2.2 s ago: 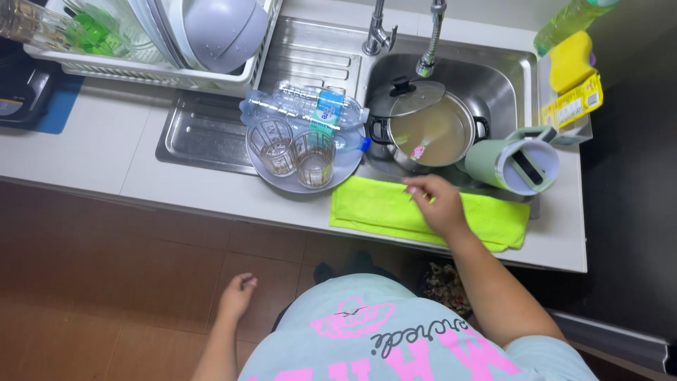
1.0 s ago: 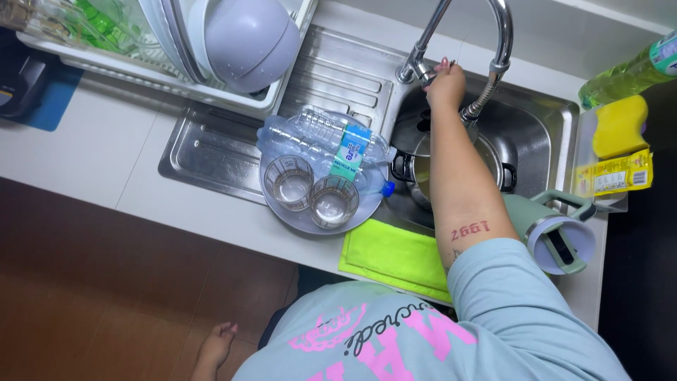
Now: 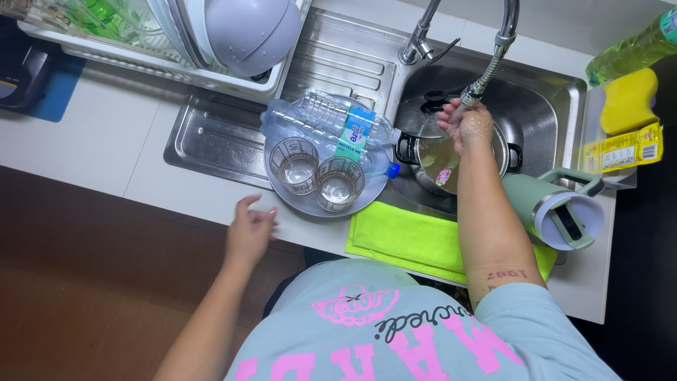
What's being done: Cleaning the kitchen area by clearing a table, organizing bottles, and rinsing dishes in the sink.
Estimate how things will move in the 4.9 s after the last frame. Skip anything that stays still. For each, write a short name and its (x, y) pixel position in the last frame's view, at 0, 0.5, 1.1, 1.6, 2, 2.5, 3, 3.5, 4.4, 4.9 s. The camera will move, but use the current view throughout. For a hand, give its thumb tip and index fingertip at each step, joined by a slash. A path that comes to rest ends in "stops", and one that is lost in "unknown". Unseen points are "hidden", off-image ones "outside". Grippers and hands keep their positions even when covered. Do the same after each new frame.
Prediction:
lavender plate: (328, 158) (335, 159) (342, 149) (314, 149) stops
patterned drinking glass: (338, 184) (331, 184) (312, 160) (316, 150) stops
patterned drinking glass: (294, 165) (298, 151) (309, 113) (316, 102) stops
plastic bottle with green label and blue cap: (327, 144) (339, 142) (351, 134) (356, 127) (356, 127) (356, 127) (356, 127) (356, 127) (356, 127) (324, 156)
small plastic bottle with blue label: (350, 120) (369, 124) (388, 139) (390, 135) (390, 135) (390, 135) (390, 135) (390, 135) (353, 159) (399, 195)
chrome faucet lever: (444, 52) (444, 52) (444, 52) (444, 52) (444, 52) (444, 52) (444, 52) (453, 46) (416, 74) (416, 74)
left hand: (271, 211)/(257, 200) (289, 190)/(267, 156) (285, 141)/(287, 121) (273, 159)/(268, 146) (259, 191)/(257, 181) (271, 201)/(272, 192) (291, 212)/(293, 204) (301, 221)/(300, 212) (327, 214)/(315, 205) (332, 229)/(325, 215)
right hand: (454, 112)/(455, 102) (456, 118)/(453, 107) (460, 116)/(457, 111) (462, 109)/(457, 110) (464, 113)/(458, 109) (461, 108)/(459, 110) (495, 67)/(487, 64) (516, 25)/(469, 33) (347, 209)/(373, 178) (433, 216)/(449, 198)

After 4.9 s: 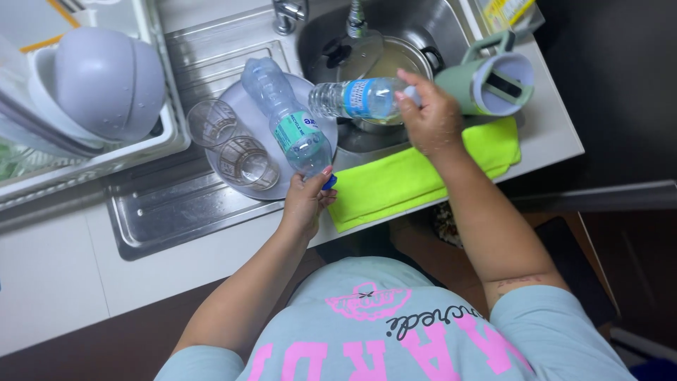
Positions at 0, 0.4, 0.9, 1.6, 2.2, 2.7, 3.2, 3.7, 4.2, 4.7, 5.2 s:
plastic bottle with green label and blue cap: (287, 119) (387, 122) (526, 201) (495, 179) (494, 175) (461, 180) (475, 175) (471, 208) (471, 208) hidden hidden
small plastic bottle with blue label: (362, 98) (544, 171) (608, 231) (513, 165) (480, 172) (474, 172) (474, 172) (474, 172) (474, 172) hidden hidden
chrome faucet lever: (306, 8) (306, 8) (306, 8) (306, 8) (306, 8) (306, 8) (306, 8) (306, 8) (306, 8) (306, 8) outside
left hand: (329, 169)/(319, 167) (358, 219)/(353, 178) (532, 224)/(512, 219) (519, 185)/(504, 190) (535, 172)/(507, 164) (497, 187)/(480, 180) (512, 184)/(495, 170) (520, 208)/(513, 194) (440, 227)/(433, 210) (316, 264)/(306, 251) (331, 296)/(320, 295)
right hand: (400, 97)/(404, 73) (668, 181)/(658, 176) outside (580, 157)/(585, 150) (542, 161)/(544, 147) (560, 196)/(564, 186) (565, 244)/(571, 231) (536, 243)/(536, 233) (522, 197)/(512, 195) (389, 31)/(386, 13) outside

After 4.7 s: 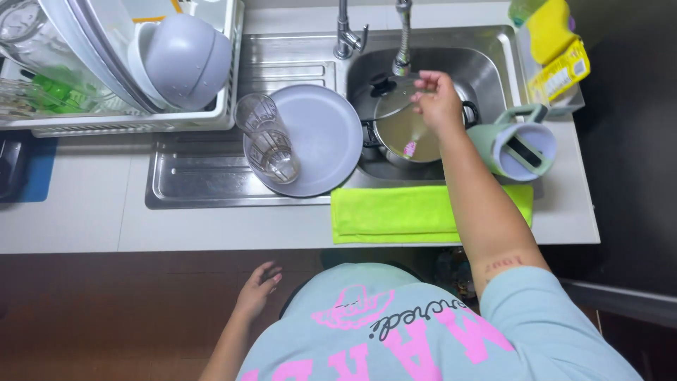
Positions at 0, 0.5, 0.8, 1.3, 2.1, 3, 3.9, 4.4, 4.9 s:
green tumbler with handle: (511, 149) (511, 149) (511, 149) (511, 149) (511, 149) (506, 147) (627, 120) (644, 118) (645, 113)
chrome faucet lever: (365, 37) (405, 13) outside stops
left hand: (276, 278)/(274, 262) (284, 314)/(275, 308) (298, 318)/(288, 315) (290, 296)/(281, 290) (289, 229)/(296, 227) (411, 135)/(408, 115) (402, 118)/(400, 86) (391, 118)/(399, 87) (388, 106)/(402, 86)
right hand: (417, 92)/(420, 77) outside outside (418, 32)/(412, 45) (404, 79)/(402, 81) (504, 153)/(534, 98) (666, 134)/(666, 63) outside outside

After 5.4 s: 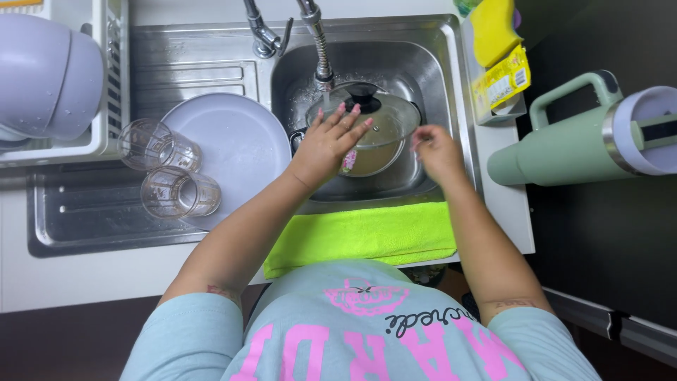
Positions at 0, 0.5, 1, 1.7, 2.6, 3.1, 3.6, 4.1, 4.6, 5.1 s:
patterned drinking glass: (181, 194) (181, 194) (181, 194) (181, 194) (181, 194) (181, 194) (181, 194) (181, 194) (181, 194) (196, 189)
patterned drinking glass: (160, 147) (160, 147) (160, 147) (160, 147) (160, 147) (160, 147) (160, 147) (160, 147) (160, 147) (187, 135)
glass pot lid with black knob: (363, 116) (367, 121) (347, 134) (365, 143) (377, 114) stops
steel pot with black handles: (360, 132) (360, 132) (360, 132) (360, 132) (360, 132) (376, 122) (382, 119) (389, 110) stops
white rice paddle with pink handle: (350, 159) (374, 130) (404, 93) (354, 118) (363, 117) (420, 102) (412, 87) (393, 93) (350, 117) (350, 117)
left hand: (346, 142)/(370, 118) (338, 144)/(359, 119) (326, 145)/(322, 126) (346, 157)/(324, 138) (370, 141)/(365, 131) (361, 161)/(337, 153) (368, 155)/(366, 152) (372, 165)/(362, 155) (220, 204)/(173, 187) (236, 199)/(203, 211)
right hand: (413, 142)/(414, 131) (374, 154)/(374, 146) (431, 118)/(424, 108) (383, 144)/(377, 134) (390, 146)/(385, 135) (436, 131)/(436, 117) (431, 123)/(435, 115) (429, 119)/(423, 115) (311, 112)/(308, 102) (227, 147)/(232, 129)

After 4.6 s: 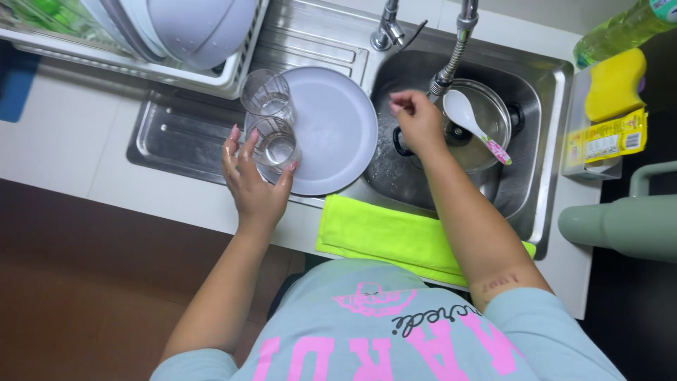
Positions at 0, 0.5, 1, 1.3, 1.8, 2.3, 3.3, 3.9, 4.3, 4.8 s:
lavender plate: (313, 131) (313, 132) (373, 125) (383, 125) (394, 123) (434, 129) stops
patterned drinking glass: (274, 145) (282, 147) (386, 160) (382, 152) (367, 121) (447, 118) (427, 109) (433, 122) (425, 129) (422, 145)
patterned drinking glass: (268, 97) (299, 95) (424, 126) (446, 127) (456, 130) (488, 118) (486, 105) (476, 102) stops
left hand: (297, 167)/(267, 138) (308, 168)/(276, 169) (386, 186)/(359, 173) (383, 176)/(354, 166) (365, 142)/(337, 134) (442, 153)/(420, 130) (427, 142)/(415, 81) (439, 127)/(424, 82) (419, 99)/(412, 119) (428, 125)/(405, 116)
right hand: (394, 109)/(394, 99) (311, 119)/(321, 104) (425, 145)/(440, 135) (445, 146)/(459, 140) (455, 152)/(469, 144) (479, 141)/(497, 134) (424, 91)/(459, 46) (462, 123)/(464, 106) (466, 120)/(469, 111) (469, 121)/(474, 119)

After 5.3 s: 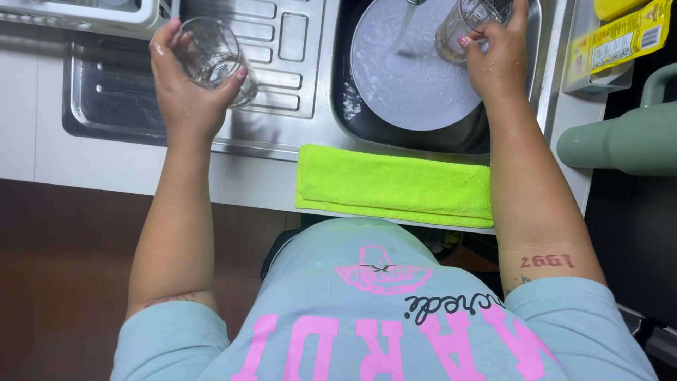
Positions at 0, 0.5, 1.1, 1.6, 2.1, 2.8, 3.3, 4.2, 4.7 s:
lavender plate: (419, 60) (419, 60) (419, 60) (419, 60) (419, 60) (419, 60) (419, 60) (438, 76) (415, 77)
patterned drinking glass: (215, 61) (209, 84) (225, 121) stops
patterned drinking glass: (472, 25) (476, 29) (434, 68) (414, 80) (420, 88) (338, 115) (300, 115) stops
left hand: (246, 75)/(182, 27) (241, 96)/(177, 53) (363, 131)/(356, 94) (396, 111)/(392, 64) (414, 135)/(396, 74) (346, 173)/(305, 132) (327, 172)/(296, 138) (376, 134)/(352, 105) (383, 104)/(360, 74)
right hand: (463, 42)/(476, 45) (459, 45)/(486, 50) (413, 95)/(449, 36) (405, 75)/(442, 47) (458, 70)/(439, 63) (344, 119)/(362, 70) (324, 133)/(340, 62) (488, 112)/(503, 105) (458, 119)/(460, 108)

